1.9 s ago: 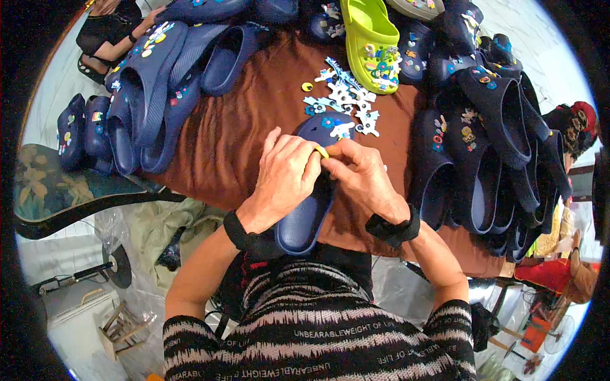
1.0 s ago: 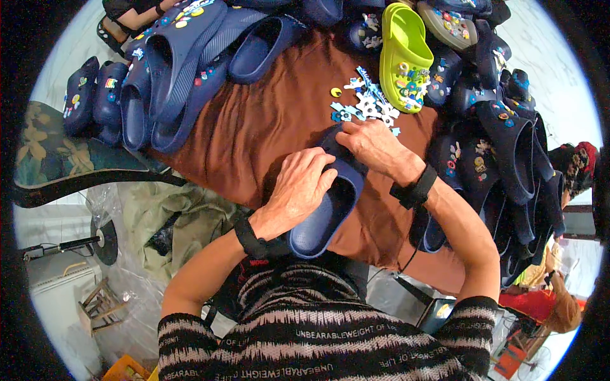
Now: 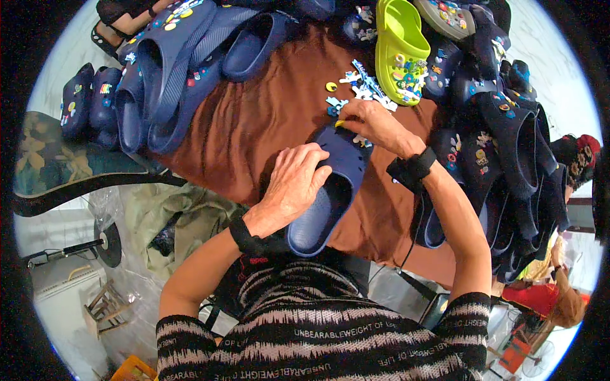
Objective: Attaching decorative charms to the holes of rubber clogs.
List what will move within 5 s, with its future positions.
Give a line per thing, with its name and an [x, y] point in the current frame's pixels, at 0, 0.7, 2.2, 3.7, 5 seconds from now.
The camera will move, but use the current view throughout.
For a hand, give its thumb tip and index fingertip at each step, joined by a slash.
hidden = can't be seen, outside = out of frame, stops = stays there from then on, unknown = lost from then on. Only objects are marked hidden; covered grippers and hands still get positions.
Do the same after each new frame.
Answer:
round yellow charm: [339, 124] hidden [354, 139] stops
small white heart charm: hidden hidden [399, 182] [373, 162] [373, 162]
right hand: [343, 126]/[344, 121] [340, 142]/[341, 139] [394, 182]/[396, 173] [373, 150]/[379, 160] [385, 131]/[383, 141]

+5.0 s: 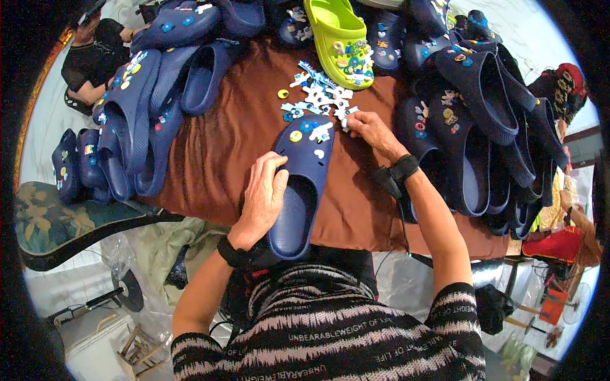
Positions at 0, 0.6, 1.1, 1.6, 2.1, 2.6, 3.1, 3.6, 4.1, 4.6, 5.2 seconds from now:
blue and white lettering charm: hidden hidden hidden [336, 162] [324, 163] [321, 163] [324, 162] [324, 163] [327, 168] stops
right hand: [347, 120]/[349, 130] [357, 118]/[356, 116] [356, 109]/[360, 108] [342, 171]/[342, 161] [343, 176]/[334, 163] [340, 182]/[328, 167] [341, 175]/[330, 161] [341, 181]/[330, 164] [356, 122]/[354, 117] [351, 127]/[351, 119] [348, 98]/[344, 99]

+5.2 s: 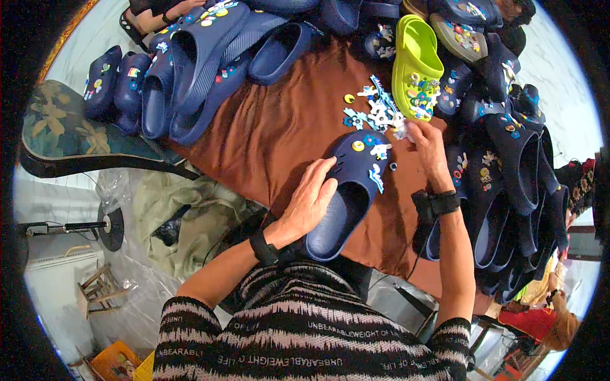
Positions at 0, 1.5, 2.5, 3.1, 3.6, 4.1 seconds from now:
right hand: [408, 126]/[402, 125] [337, 169]/[343, 163] [350, 156]/[349, 154] [347, 166]/[351, 163] [353, 163]/[348, 159] [356, 162]/[347, 156]

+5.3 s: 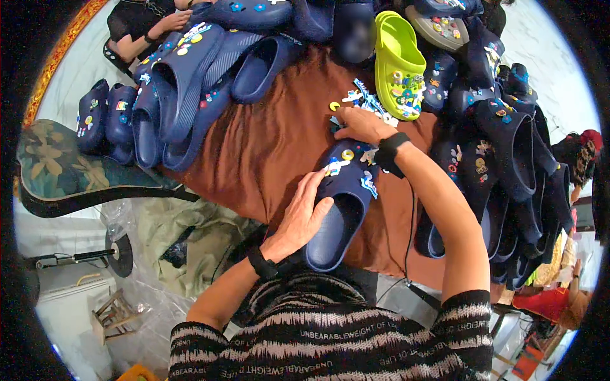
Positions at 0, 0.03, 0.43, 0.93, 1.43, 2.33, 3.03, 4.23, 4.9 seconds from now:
right hand: [336, 136]/[337, 121] [336, 137]/[337, 120] [339, 131]/[336, 123] [337, 142]/[336, 139] [328, 178]/[329, 173] [347, 193]/[341, 185] [343, 193]/[335, 177] [378, 205]/[365, 183] [376, 167]/[373, 152]

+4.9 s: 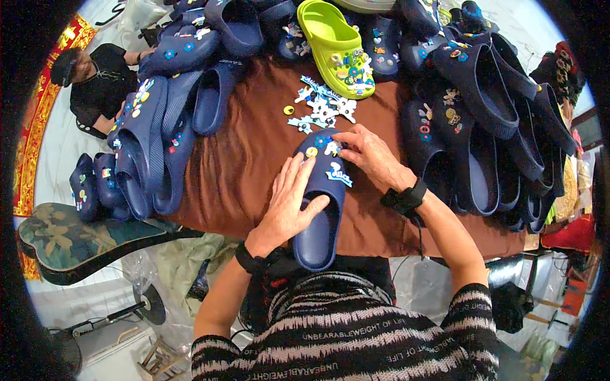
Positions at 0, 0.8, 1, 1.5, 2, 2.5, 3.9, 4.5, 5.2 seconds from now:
navy blue rubber clog: [320, 198] [320, 197] [320, 198] [321, 197] [320, 199] [317, 199] [326, 201] [387, 154] [373, 148]
left hand: [321, 194]/[309, 156] [338, 194]/[335, 169] [338, 193]/[335, 169] unknown
right hand: [344, 154]/[337, 140] [342, 152]/[346, 144] [340, 151]/[346, 146] [339, 151]/[347, 147] [337, 147]/[329, 135] [333, 148]/[322, 140] [339, 204]/[339, 170] [409, 143]/[406, 124] [358, 67]/[354, 46]

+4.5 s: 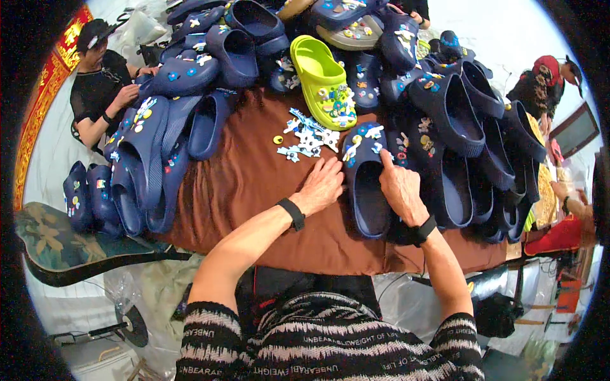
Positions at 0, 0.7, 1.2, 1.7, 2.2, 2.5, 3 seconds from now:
navy blue rubber clog: [368, 178] [356, 173] stops
lime green clog with charms: [323, 82] [324, 82] [331, 72] [342, 90] [389, 154] [396, 166] [394, 168]
left hand: [340, 186]/[343, 173] [316, 142]/[314, 133] [342, 146]/[341, 134] [330, 141]/[332, 125] [324, 127]/[325, 118] [368, 173]/[367, 150] [313, 125]/[310, 112]
right hand: [388, 170]/[385, 153] [344, 101]/[341, 82] [349, 72]/[351, 68] [371, 88]/[372, 83] [416, 132]/[412, 129] [425, 159]/[423, 160] [363, 139]/[358, 135]

